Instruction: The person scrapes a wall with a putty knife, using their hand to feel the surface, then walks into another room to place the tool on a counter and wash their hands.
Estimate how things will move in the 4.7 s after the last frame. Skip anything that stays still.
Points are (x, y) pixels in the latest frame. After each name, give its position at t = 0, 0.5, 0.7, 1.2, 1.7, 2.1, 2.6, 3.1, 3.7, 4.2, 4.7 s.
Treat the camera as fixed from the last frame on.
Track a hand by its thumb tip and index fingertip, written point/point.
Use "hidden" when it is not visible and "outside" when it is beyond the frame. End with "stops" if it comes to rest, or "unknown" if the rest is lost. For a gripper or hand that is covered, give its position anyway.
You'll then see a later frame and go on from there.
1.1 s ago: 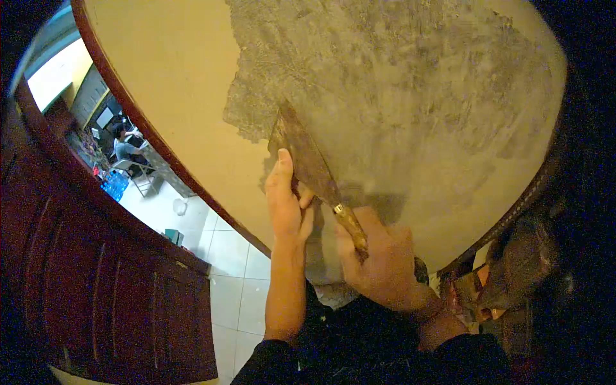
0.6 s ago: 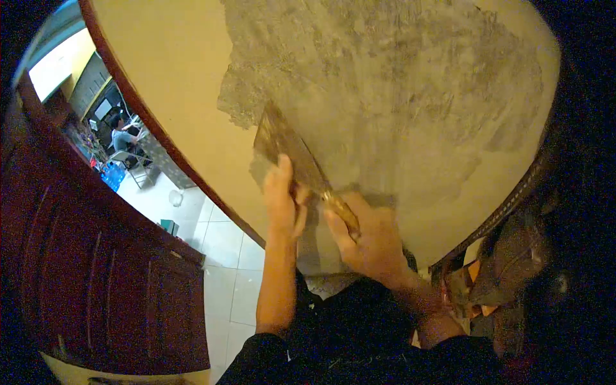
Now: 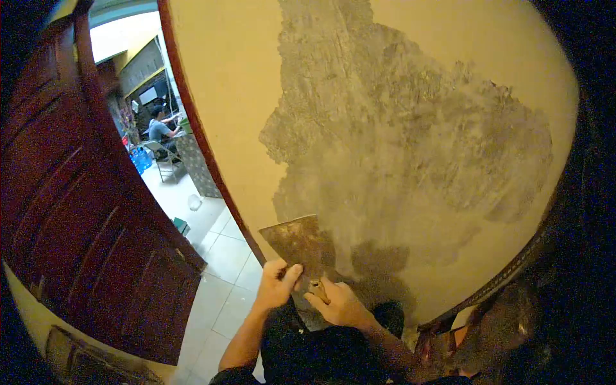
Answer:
wide putty knife with wooden handle: (300, 252) (482, 161) (516, 169) (502, 170) (484, 170) (442, 200) (144, 96) (185, 106) (163, 130) (175, 137) (180, 143)
left hand: (297, 264)/(299, 277) (199, 117)/(218, 110) (204, 125)/(226, 121) (232, 149)/(257, 146) (241, 151)/(250, 155) (219, 151)/(226, 156) (174, 151)/(178, 154) (164, 109)/(171, 106) (160, 136)/(161, 139) (168, 194)/(170, 199) (186, 205)/(193, 207)
right hand: (309, 297)/(316, 281) (444, 205)/(442, 214) (468, 180)/(467, 190) (507, 201)/(507, 183) (508, 106)/(502, 95) (414, 206)/(413, 200) (132, 91)/(146, 91) (177, 117)/(178, 124) (166, 132)/(168, 136) (175, 140)/(177, 144) (179, 145)/(180, 149)

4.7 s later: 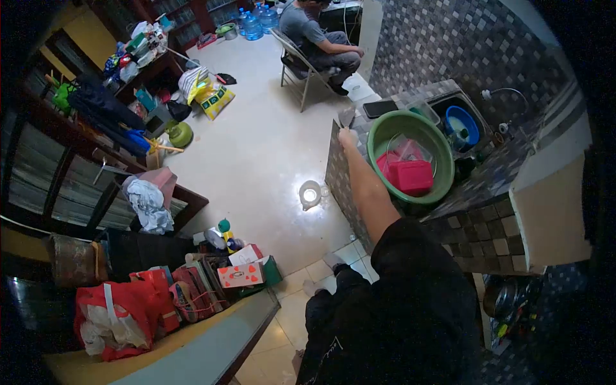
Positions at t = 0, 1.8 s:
left hand: (290, 351)/(298, 351) outside
right hand: (342, 126)/(340, 134) (289, 323)/(292, 319)

